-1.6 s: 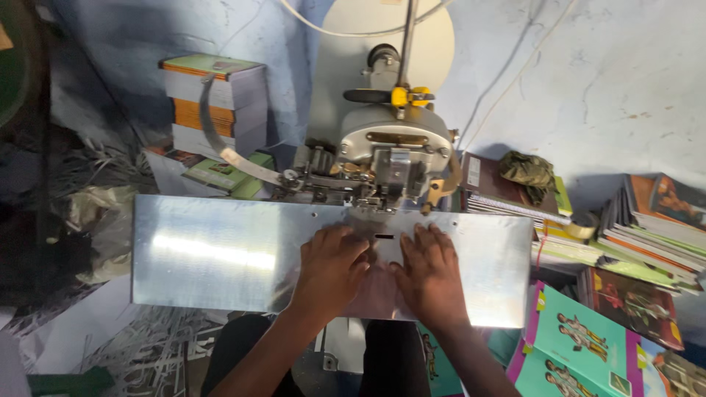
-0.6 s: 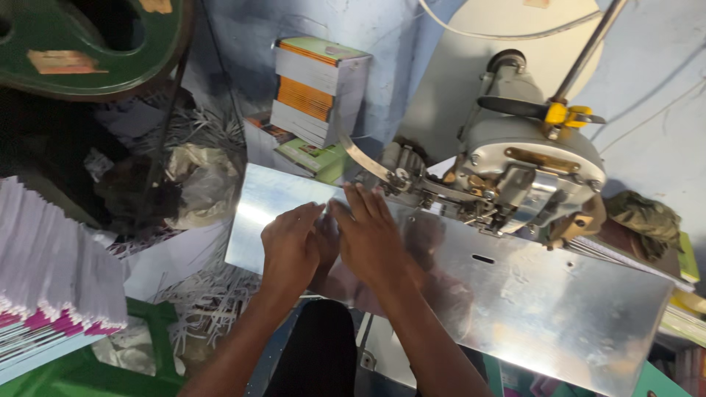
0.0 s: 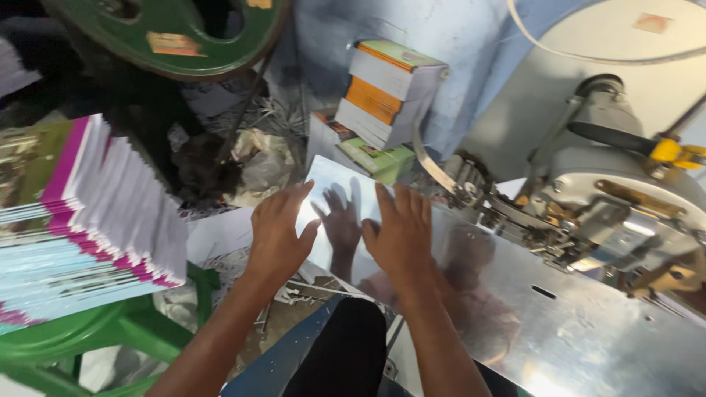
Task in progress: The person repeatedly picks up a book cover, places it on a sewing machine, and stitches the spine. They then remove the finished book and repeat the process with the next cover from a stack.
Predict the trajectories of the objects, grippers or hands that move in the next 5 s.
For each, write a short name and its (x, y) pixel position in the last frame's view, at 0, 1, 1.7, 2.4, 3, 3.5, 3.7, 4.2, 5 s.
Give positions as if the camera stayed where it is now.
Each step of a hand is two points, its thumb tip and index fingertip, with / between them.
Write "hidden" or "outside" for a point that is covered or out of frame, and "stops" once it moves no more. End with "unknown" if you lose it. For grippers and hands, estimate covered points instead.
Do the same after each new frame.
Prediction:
long teal and light-blue booklet with magenta bands: (28, 165) (28, 165) outside outside (51, 192) (88, 193) (84, 193) (99, 194) (215, 209)
left hand: (316, 223)/(310, 182) (109, 214)/(52, 173) (96, 211)/(91, 185) (210, 215)/(203, 197) (245, 206)/(238, 193) (212, 152)/(211, 150) (205, 153)/(206, 144) (207, 146)/(206, 140) (225, 170)/(204, 151)
right hand: (366, 222)/(379, 184) (363, 222)/(377, 186) (366, 223)/(380, 187) (261, 197)/(274, 189) (265, 206)/(260, 194) (279, 213)/(277, 195) (280, 217)/(279, 198) (276, 220)/(275, 212) (386, 239)/(382, 228)

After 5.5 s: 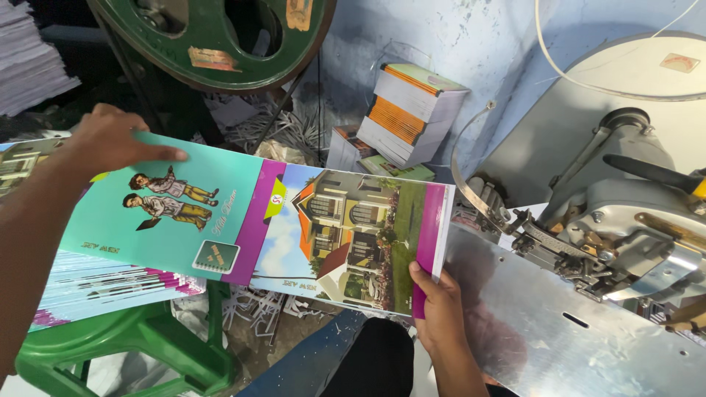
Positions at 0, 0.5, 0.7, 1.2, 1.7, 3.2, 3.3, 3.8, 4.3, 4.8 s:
long teal and light-blue booklet with magenta bands: (256, 222) (256, 219) (265, 206) (271, 212) (264, 213) (293, 179) (297, 187) (294, 185) (301, 202) (334, 224)
left hand: (183, 161)/(144, 139) (116, 165)/(91, 176) (95, 160)/(96, 163) (107, 141)/(109, 126) (127, 147)/(127, 134) (169, 95)/(171, 84) (181, 96)/(181, 86) (186, 97)/(185, 88) (207, 112)/(205, 101) (258, 134)/(259, 123)
right hand: (414, 266)/(411, 256) (421, 265)/(415, 255) (427, 266)/(422, 260) (461, 284)/(441, 270) (454, 320)/(459, 307) (452, 243)/(440, 225) (454, 243)/(443, 225) (446, 232)/(443, 209) (443, 243)/(436, 235) (474, 268)/(492, 299)

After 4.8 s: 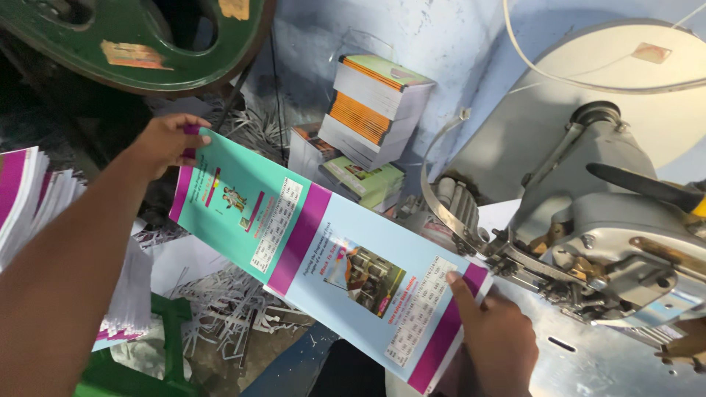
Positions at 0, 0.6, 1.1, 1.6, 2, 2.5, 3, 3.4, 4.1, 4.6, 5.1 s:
long teal and light-blue booklet with magenta bands: (299, 239) (350, 269) (378, 281) (385, 284) (385, 285) (385, 283) (385, 284) (387, 287) (408, 298) (439, 314) (450, 320)
left hand: (208, 142)/(208, 130) (256, 170)/(257, 159) (278, 179)/(281, 167) (285, 179)/(288, 167) (284, 182)/(288, 169) (288, 182)/(292, 167) (287, 183)/(293, 170) (289, 185)/(293, 168) (304, 190)/(306, 178) (323, 209)/(332, 191) (334, 215)/(342, 195)
right hand: (451, 279)/(472, 308) (512, 314)/(540, 338) (552, 335)/(618, 317) (562, 342)/(604, 312) (561, 343)/(602, 315) (561, 338)/(604, 315) (562, 341)/(606, 316) (565, 341)/(609, 315) (576, 342)/(606, 311) (611, 359)/(642, 335) (630, 367)/(658, 345)

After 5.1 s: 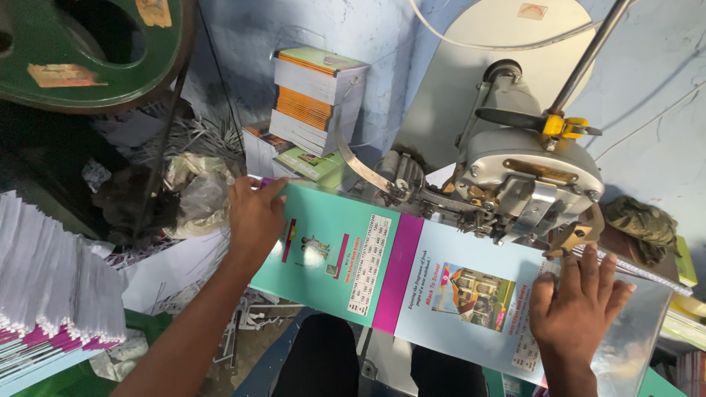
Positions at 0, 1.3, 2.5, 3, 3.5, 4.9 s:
long teal and light-blue booklet with magenta bands: (397, 273) (436, 283) (485, 302) (503, 308) (504, 308) (564, 325)
left hand: (281, 200)/(285, 180) (316, 212)/(319, 189) (351, 244)/(355, 217) (367, 249)/(373, 221) (371, 249)/(374, 221) (416, 266)/(424, 238)
right hand: (548, 282)/(569, 260) (511, 273)/(529, 242) (513, 268)/(535, 248) (503, 271)/(522, 240) (505, 271)/(525, 240) (507, 275)/(537, 246)

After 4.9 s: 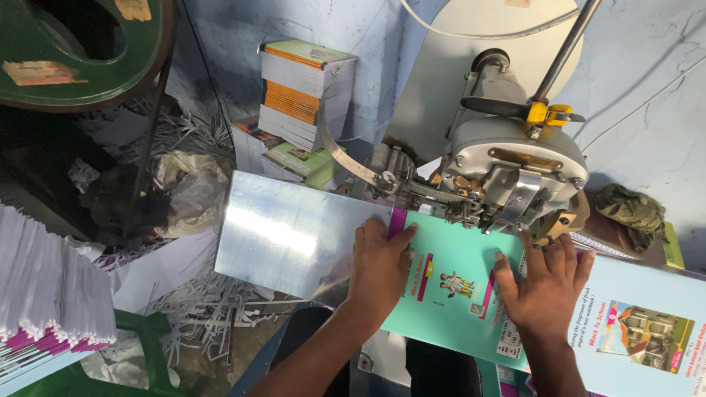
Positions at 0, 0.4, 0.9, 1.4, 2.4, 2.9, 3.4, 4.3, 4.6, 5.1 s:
long teal and light-blue booklet with magenta bands: (554, 310) (560, 310) (579, 311) (604, 321) (636, 330) (638, 338) (665, 341) (703, 349) outside outside
left hand: (408, 257)/(415, 228) (414, 256)/(421, 228) (426, 258)/(432, 230) (443, 272)/(444, 240) (456, 288)/(461, 253) (456, 292)/(462, 258) (483, 285)/(490, 251) (502, 288)/(510, 248) (515, 296)/(509, 249) (522, 296)/(513, 252)
right hand: (498, 262)/(527, 233) (505, 263)/(534, 235) (507, 262)/(527, 230) (506, 267)/(515, 229) (533, 273)/(546, 246) (576, 303)/(573, 242) (641, 323)/(614, 255) (696, 319)/(687, 283) outside outside

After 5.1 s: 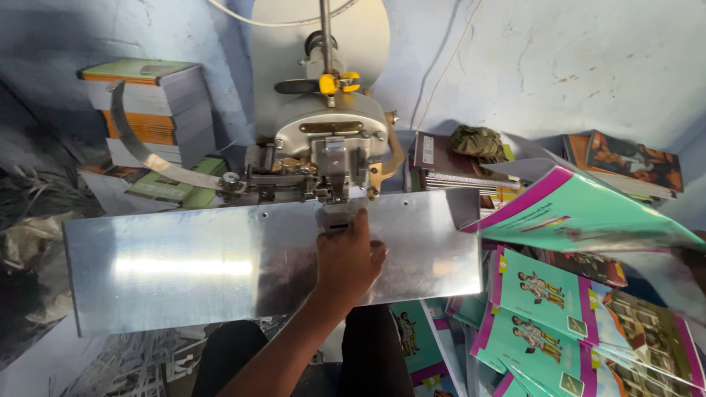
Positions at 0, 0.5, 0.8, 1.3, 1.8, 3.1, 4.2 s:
long teal and light-blue booklet with magenta bands: (629, 223) (656, 214) (596, 322) (585, 326) (585, 329) (585, 329) hidden
left hand: (383, 249)/(365, 214) (383, 254)/(363, 215) (385, 254)/(362, 213) (384, 257)/(362, 214) (382, 254)/(365, 215) (222, 279)/(221, 264) outside
right hand: (644, 265)/(649, 248) (634, 302)/(651, 278) (612, 343)/(624, 312) (602, 320)/(615, 302) (544, 259)/(549, 251) (241, 252)/(230, 226) (167, 253)/(154, 227)

